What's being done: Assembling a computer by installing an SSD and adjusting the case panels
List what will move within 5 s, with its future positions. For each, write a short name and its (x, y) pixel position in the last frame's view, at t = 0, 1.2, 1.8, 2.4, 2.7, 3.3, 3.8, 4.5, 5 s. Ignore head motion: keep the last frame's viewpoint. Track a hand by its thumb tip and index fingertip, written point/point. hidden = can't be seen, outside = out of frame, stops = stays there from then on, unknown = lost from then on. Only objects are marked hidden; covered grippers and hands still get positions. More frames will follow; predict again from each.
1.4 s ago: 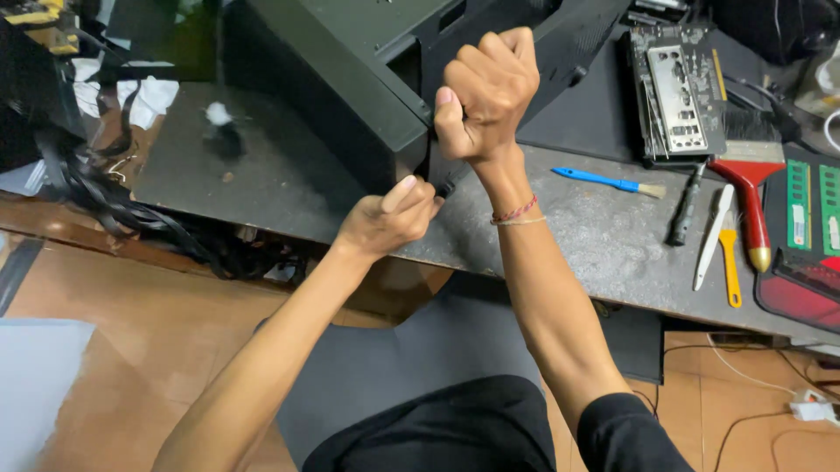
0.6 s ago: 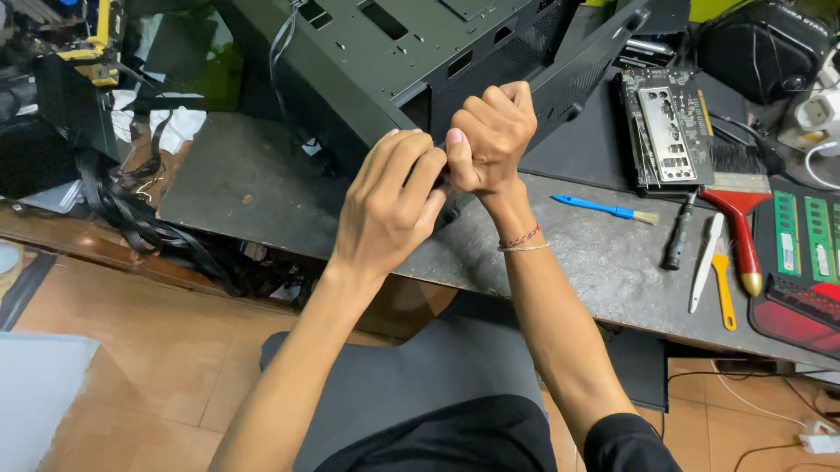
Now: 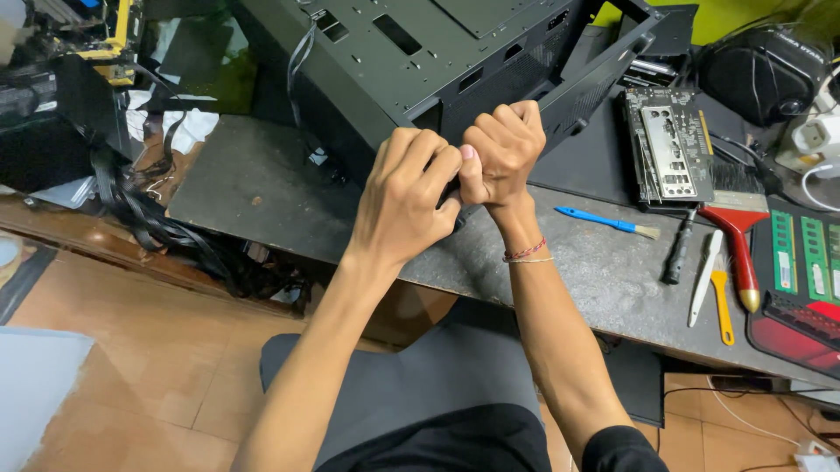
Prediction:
black computer case: (440, 59) outside outside outside outside outside outside outside outside
black mesh front panel: (322, 98) (257, 27) outside (288, 35) (287, 55) (260, 16) outside outside outside
left hand: (449, 174)/(446, 181) (395, 99)/(382, 97) (348, 55)/(342, 50) (475, 179)/(467, 139) (496, 163)/(477, 146) outside/(453, 38) outside outside outside
right hand: (464, 148)/(480, 163) (396, 66)/(411, 117) (367, 12)/(369, 40) (485, 52)/(474, 63) (513, 70)/(500, 95) (551, 132)/(527, 188) (519, 38)/(521, 28) outside outside

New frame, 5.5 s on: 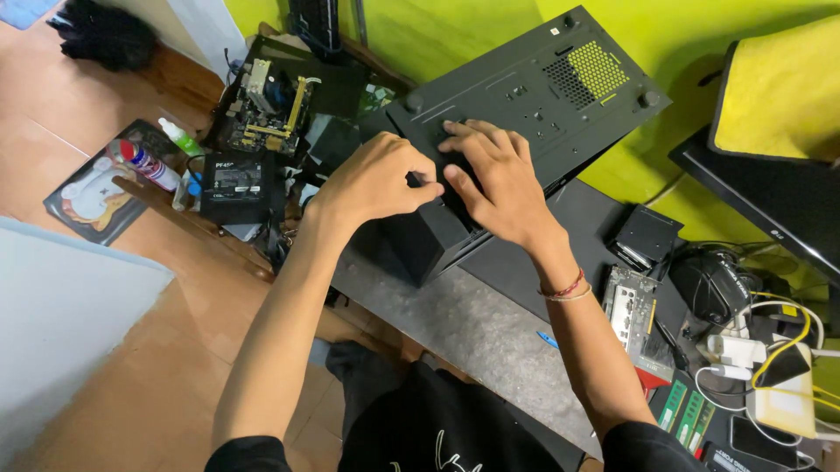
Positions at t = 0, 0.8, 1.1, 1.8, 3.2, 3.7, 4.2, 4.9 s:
black computer case: (512, 138) (521, 136) (526, 137) (529, 129) (534, 141) (524, 163) stops
black mesh front panel: (413, 223) (406, 227) (403, 230) (393, 228) (366, 253) (354, 263) (347, 275) (298, 328)
left hand: (436, 184)/(406, 197) (440, 187)/(425, 196) (432, 180)/(418, 191) (431, 181)/(422, 187) (384, 212)/(332, 240) (368, 213)/(343, 231) (274, 211)/(266, 193) (138, 270)/(159, 267)
right hand: (447, 167)/(445, 153) (445, 169)/(444, 149) (443, 174)/(444, 153) (440, 175)/(444, 154) (447, 173)/(447, 155) (420, 293)/(423, 317) (393, 296)/(401, 298) (353, 340)/(372, 327)

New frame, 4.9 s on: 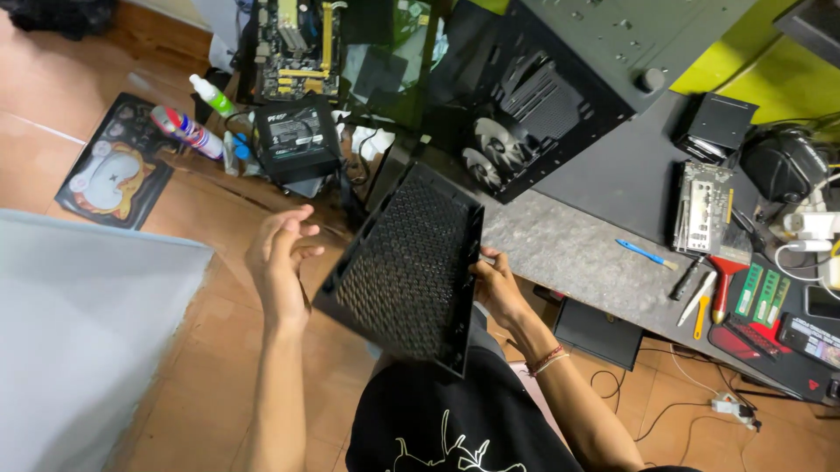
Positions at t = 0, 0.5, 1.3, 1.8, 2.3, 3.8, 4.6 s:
black mesh front panel: (407, 266) (416, 285) (479, 271) (490, 274) (487, 271) (531, 259) (537, 253)
left hand: (293, 221)/(304, 216) (345, 244)/(342, 242) (441, 277)/(434, 271) (448, 281)/(440, 276) (442, 276)/(435, 271) (501, 288)/(488, 291) (593, 332)/(592, 313)
right hand: (471, 267)/(482, 252) (464, 264)/(463, 237) (530, 269)/(524, 242) (537, 265)/(527, 242) (538, 267)/(531, 241) (629, 283)/(632, 275) (596, 287)/(572, 267)

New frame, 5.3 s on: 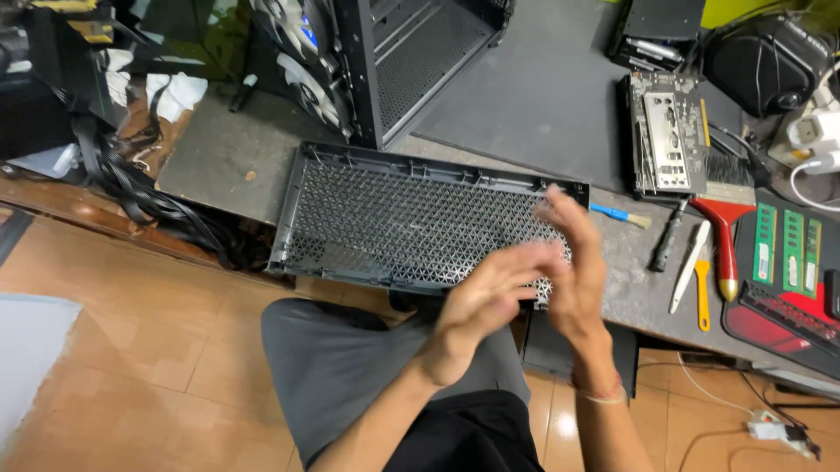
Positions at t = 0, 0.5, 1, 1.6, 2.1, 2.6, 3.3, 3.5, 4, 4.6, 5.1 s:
dark gray screwdriver: (669, 236) (669, 236) (669, 236) (669, 236) (669, 236) (669, 236) (669, 236) (669, 236) (695, 249) (696, 271) (552, 153)
left hand: (505, 287)/(542, 251) (418, 260)/(427, 241) (304, 246)/(329, 222) unknown
right hand: (552, 260)/(556, 205) (511, 271)/(514, 238) (443, 272)/(437, 255) (486, 268)/(500, 215) (503, 270)/(518, 216) (604, 271)/(587, 263) (683, 292)/(688, 275) (699, 294)/(707, 277) (717, 302)/(712, 285) (710, 276)/(686, 252) (566, 143)/(538, 131)

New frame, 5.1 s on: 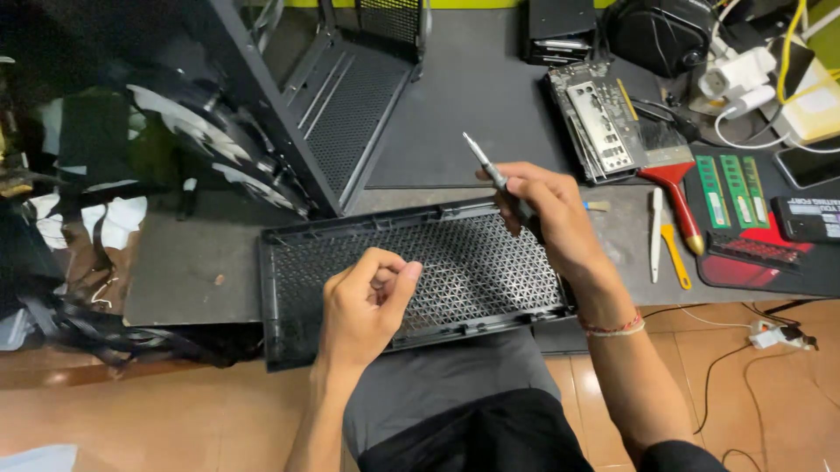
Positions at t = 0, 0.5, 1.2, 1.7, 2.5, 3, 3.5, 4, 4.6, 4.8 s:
black computer case: (269, 85) (269, 85) (269, 85) (269, 85) outside outside outside (285, 4) outside (407, 9)
black mesh front panel: (420, 278) (410, 279) (321, 301) (320, 306) (329, 297) stops
dark gray screwdriver: (505, 190) (473, 180) (373, 213) (378, 176) (327, 76) (333, 85) (335, 66) (434, 7) (558, 76) (572, 103)
left hand: (420, 270)/(408, 276) (278, 278)/(272, 253) (133, 292)/(134, 277) (241, 259)/(205, 233) (317, 115)/(171, 84) (330, 124)/(220, 89) (323, 137)/(171, 94) (311, 153)/(155, 104) (294, 148)/(220, 46) (297, 152)/(235, 63)
right hand: (516, 184)/(486, 176) (456, 181)/(478, 192) (366, 238)/(367, 221) (363, 192)/(374, 193) (338, 69)/(314, 59) (354, 63)/(334, 62) (354, 61)/(347, 68) (411, 31)/(432, 21) (521, 89)/(543, 93) (528, 120)/(551, 129)

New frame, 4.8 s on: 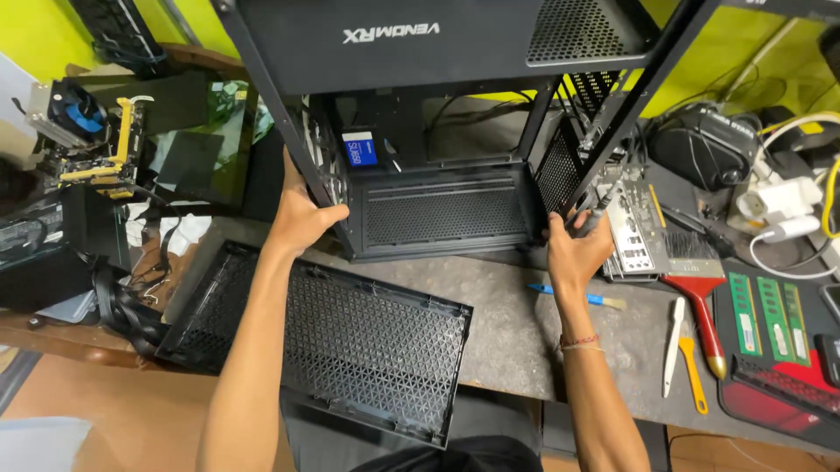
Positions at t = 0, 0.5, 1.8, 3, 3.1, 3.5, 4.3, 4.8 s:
black computer case: (453, 111) (451, 126) stops
dark gray screwdriver: (601, 205) (474, 243) (375, 187) stops
left hand: (339, 211)/(306, 136) (352, 230)/(308, 183) (307, 187)/(299, 152) stops
right hand: (553, 215)/(574, 227) (479, 247)/(478, 265) (381, 188)/(368, 183) (375, 191)/(363, 183) (376, 191)/(367, 189) (373, 186)/(372, 199) (376, 187)/(369, 194) (374, 190)/(369, 191)

